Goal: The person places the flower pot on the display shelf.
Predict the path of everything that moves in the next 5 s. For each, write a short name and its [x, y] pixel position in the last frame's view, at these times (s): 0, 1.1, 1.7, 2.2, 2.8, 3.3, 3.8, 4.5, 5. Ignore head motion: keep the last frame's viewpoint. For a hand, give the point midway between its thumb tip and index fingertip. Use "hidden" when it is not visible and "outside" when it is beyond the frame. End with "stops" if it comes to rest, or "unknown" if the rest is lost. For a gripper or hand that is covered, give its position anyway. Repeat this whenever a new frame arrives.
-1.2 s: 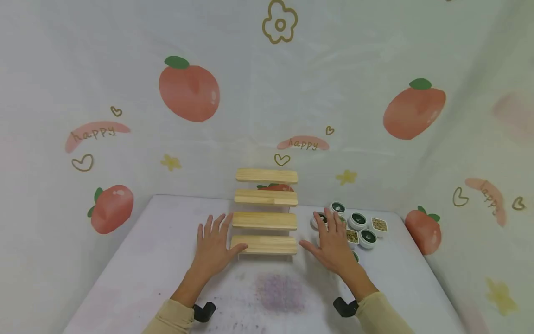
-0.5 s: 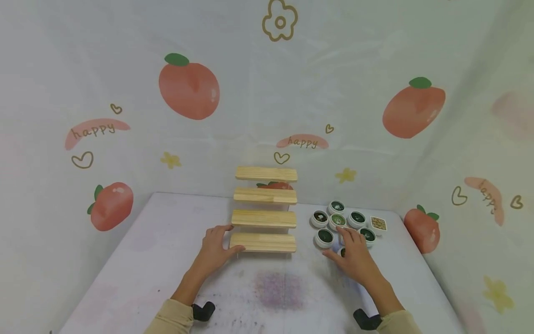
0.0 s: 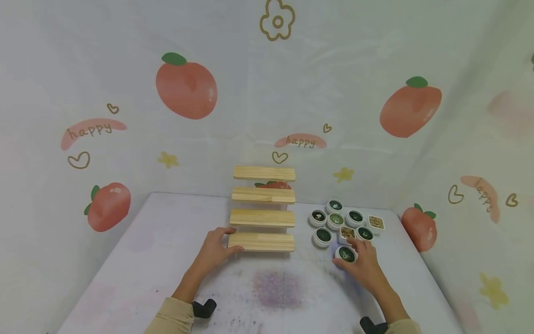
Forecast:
round white pot with teal succulent: [345, 255] [342, 254] [331, 246] [313, 238] [284, 235] [260, 235] [252, 235] stops
right hand: [341, 252] [340, 255] [328, 247] [310, 240] [279, 236] [257, 238] [248, 237] [251, 236] [271, 236]

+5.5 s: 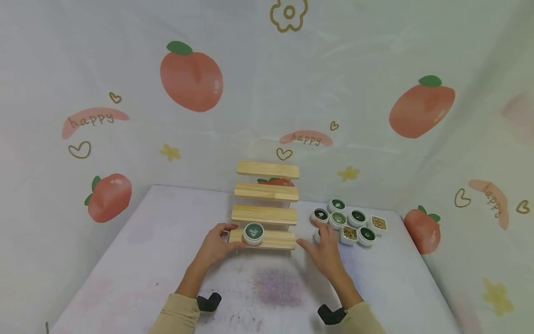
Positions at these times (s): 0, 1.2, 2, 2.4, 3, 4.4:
round white pot with dark green plant: [317, 237] [324, 235] [313, 229] [305, 226] [291, 227] [274, 234]
right hand: [303, 233] [322, 234] [311, 229] [300, 226] [286, 227] [272, 237]

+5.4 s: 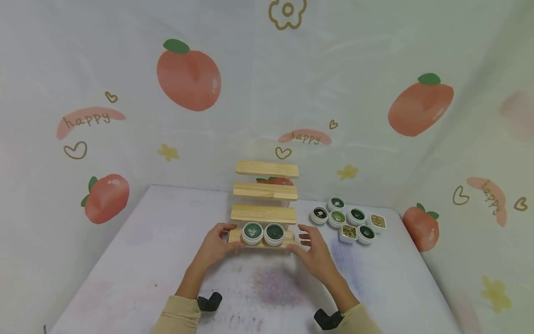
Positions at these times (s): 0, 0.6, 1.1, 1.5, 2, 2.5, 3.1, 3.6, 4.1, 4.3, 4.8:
square white pot with yellowish plant: [348, 233] [348, 233] [348, 233] [349, 232] [349, 232] [347, 229] [327, 218] [305, 212] [276, 207] [266, 206] [255, 207]
right hand: [292, 238] [331, 233] [347, 234] [349, 232] [348, 232] [346, 229] [325, 219] [301, 213] [273, 209] [265, 206] [254, 206]

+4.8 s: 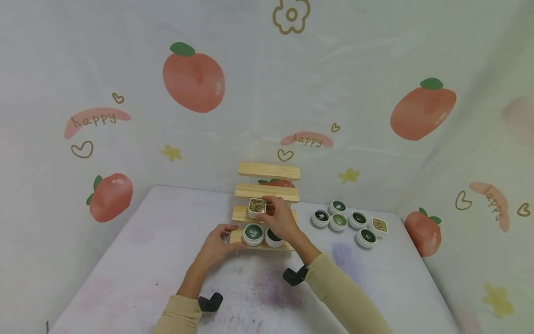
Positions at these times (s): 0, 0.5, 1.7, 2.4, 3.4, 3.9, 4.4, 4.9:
round white pot with dark green succulent: [366, 238] [366, 238] [366, 238] [366, 238] [366, 236] [365, 236] [348, 223] [322, 212]
right hand: [255, 207] [255, 206] [315, 210] [350, 226] [367, 236] [365, 237] [347, 224] [320, 213]

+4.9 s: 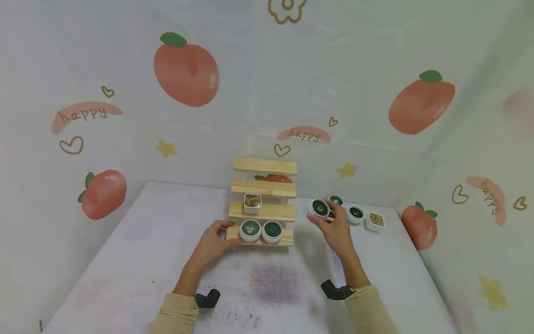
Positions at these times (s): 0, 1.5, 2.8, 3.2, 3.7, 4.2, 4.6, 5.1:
round white pot with dark green succulent: [320, 209] [276, 206] stops
round white pot with white-tipped plant: [317, 213] [317, 213] [317, 213] [318, 211] [317, 212] [317, 208] [315, 195] [292, 184]
right hand: [317, 209] [274, 207] [315, 211] [315, 210] [315, 213] [314, 208] [310, 196] [287, 183]

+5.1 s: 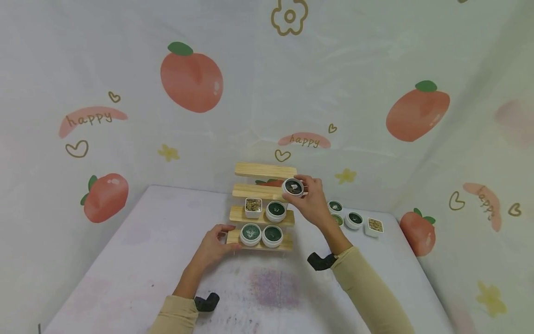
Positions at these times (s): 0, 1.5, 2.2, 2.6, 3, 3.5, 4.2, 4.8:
round white pot with white-tipped plant: [293, 188] [255, 185] stops
right hand: [287, 187] [251, 185] [264, 189] [284, 195] [313, 208] [329, 219] [332, 222] [333, 223]

